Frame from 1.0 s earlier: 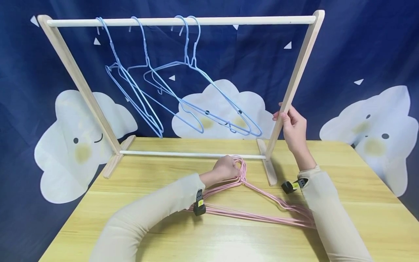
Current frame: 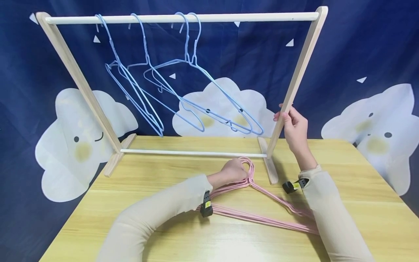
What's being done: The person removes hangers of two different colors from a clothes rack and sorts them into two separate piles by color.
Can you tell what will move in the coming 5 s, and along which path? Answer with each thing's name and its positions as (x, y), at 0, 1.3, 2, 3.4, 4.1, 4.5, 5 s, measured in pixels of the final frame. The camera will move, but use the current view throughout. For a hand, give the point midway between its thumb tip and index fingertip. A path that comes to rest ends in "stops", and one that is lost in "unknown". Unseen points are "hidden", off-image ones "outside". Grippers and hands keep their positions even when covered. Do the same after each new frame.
blue wire hanger: (130, 99) (130, 99) (136, 93) (133, 104) (148, 151) (155, 169) (165, 176)
left hand: (241, 177) (133, 59) (116, 51) (113, 56) (138, 129) (150, 147) (162, 153)

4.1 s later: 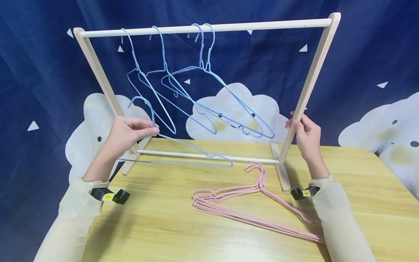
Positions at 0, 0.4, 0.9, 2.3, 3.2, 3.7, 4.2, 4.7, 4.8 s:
blue wire hanger: (164, 150) (169, 168) (178, 176) (174, 191) stops
left hand: (155, 131) (165, 148) (176, 154) (173, 174) (172, 170) (156, 142) (127, 84) (133, 60) (136, 60)

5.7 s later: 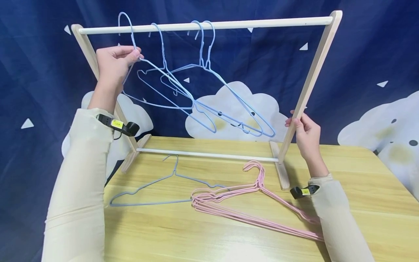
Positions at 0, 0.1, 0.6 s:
blue wire hanger: (154, 86) (155, 83) (165, 81)
left hand: (139, 48) (139, 45) (151, 42)

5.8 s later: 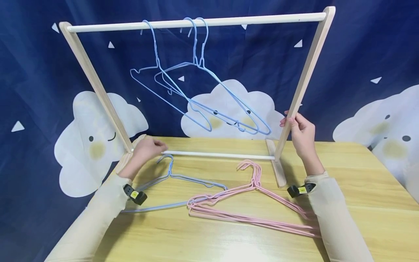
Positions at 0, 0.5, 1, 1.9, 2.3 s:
blue wire hanger: (169, 93) (169, 93) (169, 94) (173, 83) (181, 87)
left hand: (164, 147) (145, 79) (156, 57) (158, 44) (164, 48)

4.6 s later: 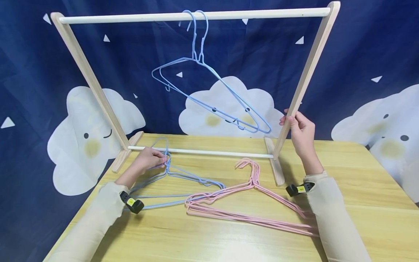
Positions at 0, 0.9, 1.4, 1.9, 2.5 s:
blue wire hanger: (168, 181) (168, 188) stops
left hand: (165, 161) (162, 171) (162, 170) (162, 136) (175, 68)

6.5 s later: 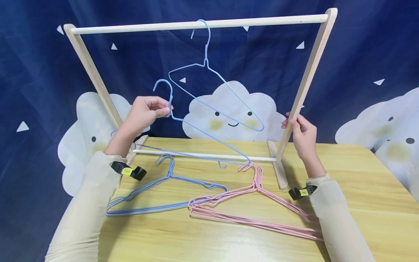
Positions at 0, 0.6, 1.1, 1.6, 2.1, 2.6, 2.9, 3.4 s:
blue wire hanger with small hooks: (179, 138) (168, 160) (166, 160) (168, 173) (168, 176) (170, 186) stops
left hand: (168, 109) (167, 135) (163, 134) (166, 147) (165, 153) (166, 166) (161, 166) (165, 168)

